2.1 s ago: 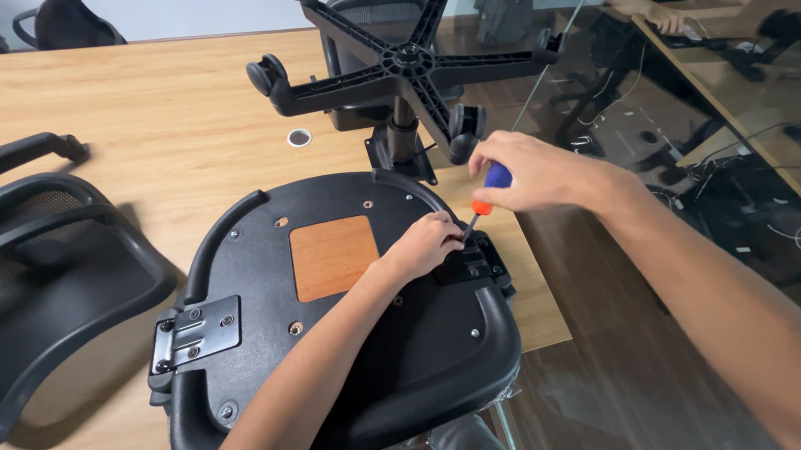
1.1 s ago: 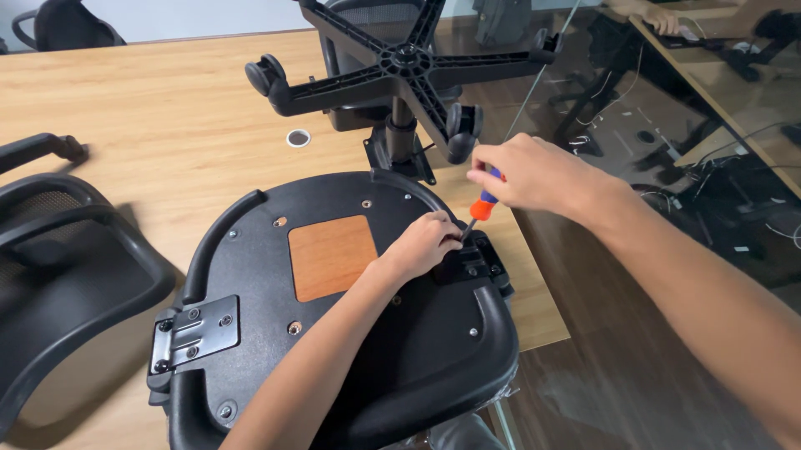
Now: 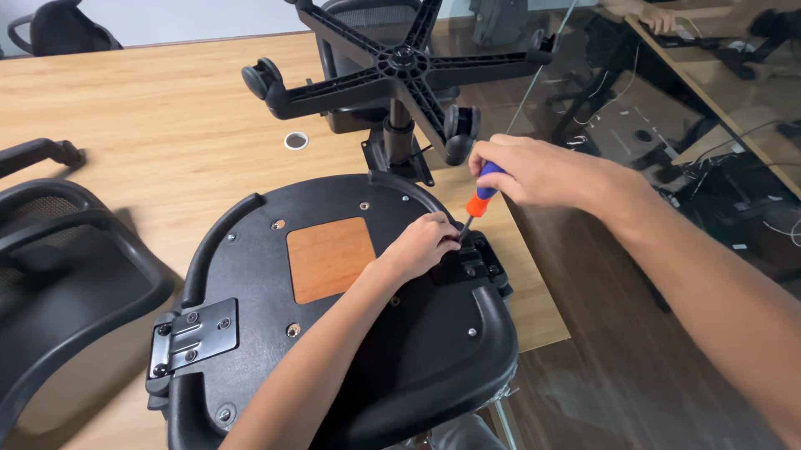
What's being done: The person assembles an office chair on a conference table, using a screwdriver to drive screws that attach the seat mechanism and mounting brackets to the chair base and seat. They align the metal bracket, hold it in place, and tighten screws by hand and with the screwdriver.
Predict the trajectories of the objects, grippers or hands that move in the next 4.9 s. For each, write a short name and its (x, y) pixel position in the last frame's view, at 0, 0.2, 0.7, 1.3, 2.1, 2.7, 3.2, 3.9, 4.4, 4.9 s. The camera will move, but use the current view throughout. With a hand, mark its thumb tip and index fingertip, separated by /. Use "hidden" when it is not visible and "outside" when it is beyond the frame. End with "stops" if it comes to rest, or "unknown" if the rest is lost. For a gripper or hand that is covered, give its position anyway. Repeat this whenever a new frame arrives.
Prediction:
right hand: (482, 182)/(482, 172) (506, 189)/(474, 179) (485, 178)/(497, 163) (487, 166)/(516, 161) (475, 163)/(510, 161) (474, 176)/(500, 159) (504, 189)/(479, 177) (516, 187)/(484, 182) (481, 166)/(505, 168) (473, 173)/(490, 163)

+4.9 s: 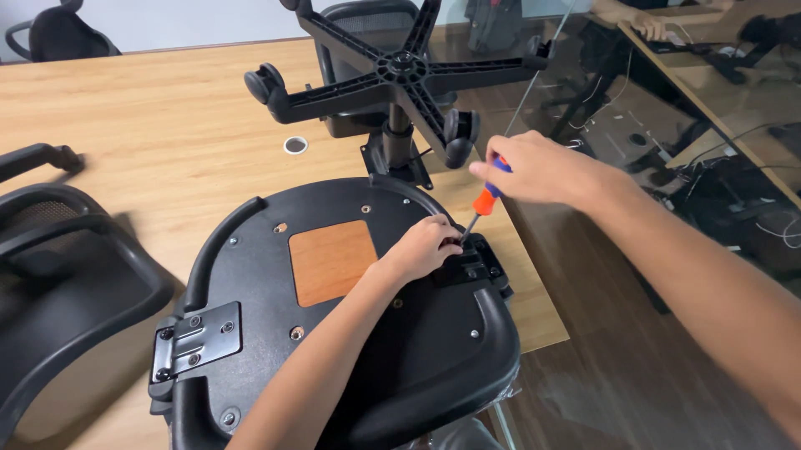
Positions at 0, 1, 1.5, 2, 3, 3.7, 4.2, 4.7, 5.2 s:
blue and orange screwdriver: (486, 200) (486, 200) (476, 200) (490, 177) (499, 173) (475, 184) (480, 193) (490, 174) (512, 143)
small dark screw: (461, 245) (462, 244) (461, 244) hidden hidden hidden (427, 218) hidden hidden
left hand: (459, 251)/(458, 239) (459, 250)/(458, 239) (459, 248)/(458, 238) (467, 233)/(467, 226) (447, 214)/(449, 205) (450, 215)/(443, 214) (445, 225)/(441, 226) (446, 222)/(444, 222) (477, 195)/(478, 205)
right hand: (472, 177)/(490, 168) (483, 174)/(488, 175) (482, 191)/(473, 170) (492, 164)/(485, 137) (504, 167)/(509, 152) (477, 180)/(482, 172) (483, 190)/(485, 181) (493, 167)/(496, 155) (517, 116)/(528, 102)

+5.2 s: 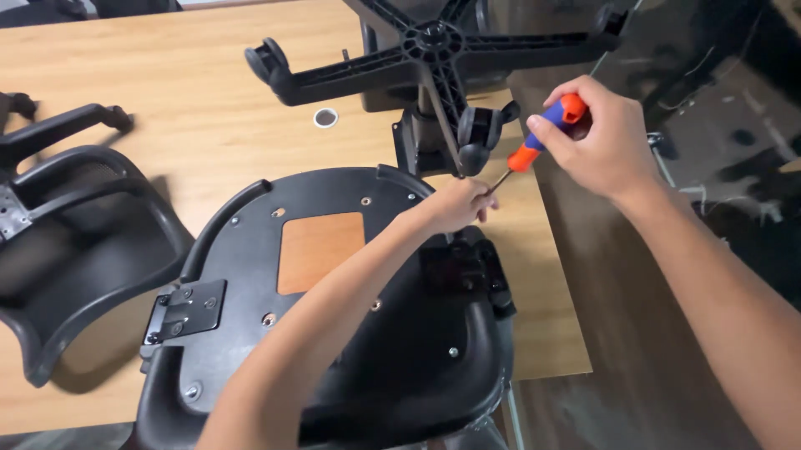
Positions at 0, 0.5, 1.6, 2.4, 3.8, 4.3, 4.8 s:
blue and orange screwdriver: (527, 153) (481, 246) (482, 254) (492, 257) (493, 262) (497, 261) (508, 257)
small dark screw: (468, 284) hidden hidden (467, 294) (463, 297) (459, 306) (461, 295)
left hand: (490, 198)/(491, 208) (465, 272)/(470, 264) (459, 287)/(467, 280) (460, 293)/(465, 288) (466, 287)/(475, 278) (466, 253)/(466, 239) (482, 237)/(461, 231)
right hand: (536, 120)/(555, 102) (456, 220)/(492, 187) (462, 209)/(510, 208) (489, 225)/(532, 228) (482, 225)/(530, 231) (513, 253)/(510, 232) (502, 217)/(533, 219)

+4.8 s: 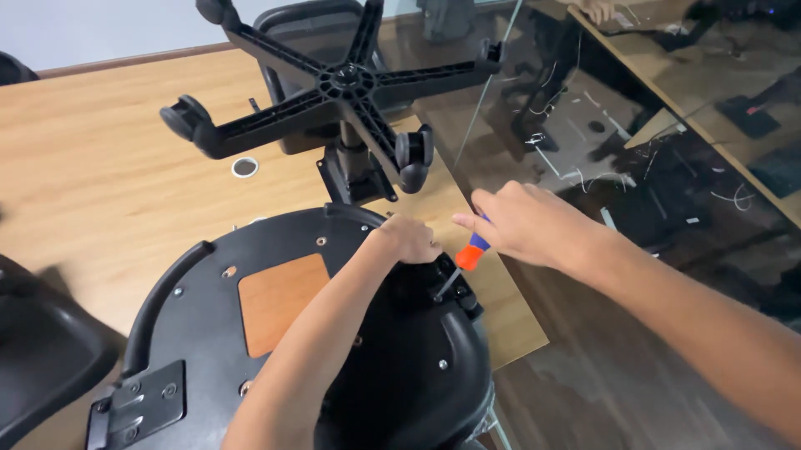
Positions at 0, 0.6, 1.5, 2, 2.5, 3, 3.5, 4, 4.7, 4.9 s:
blue and orange screwdriver: (472, 254) (465, 257) (463, 280) (457, 277) (457, 276) (465, 277) (457, 276) (446, 272) stops
small dark screw: (438, 299) (438, 299) (430, 322) (428, 320) stops
left hand: (439, 248)/(418, 248) (456, 264)/(416, 262) (447, 278)/(418, 264) (448, 281)/(411, 270) stops
right hand: (460, 221)/(483, 218) (480, 250)/(469, 241) (458, 275)/(459, 246) (465, 270)/(463, 246) (464, 262)/(468, 249) (461, 245)/(482, 239) (444, 242)/(481, 238) (435, 269)/(440, 240) (448, 243)/(475, 240) (453, 257)/(456, 244)

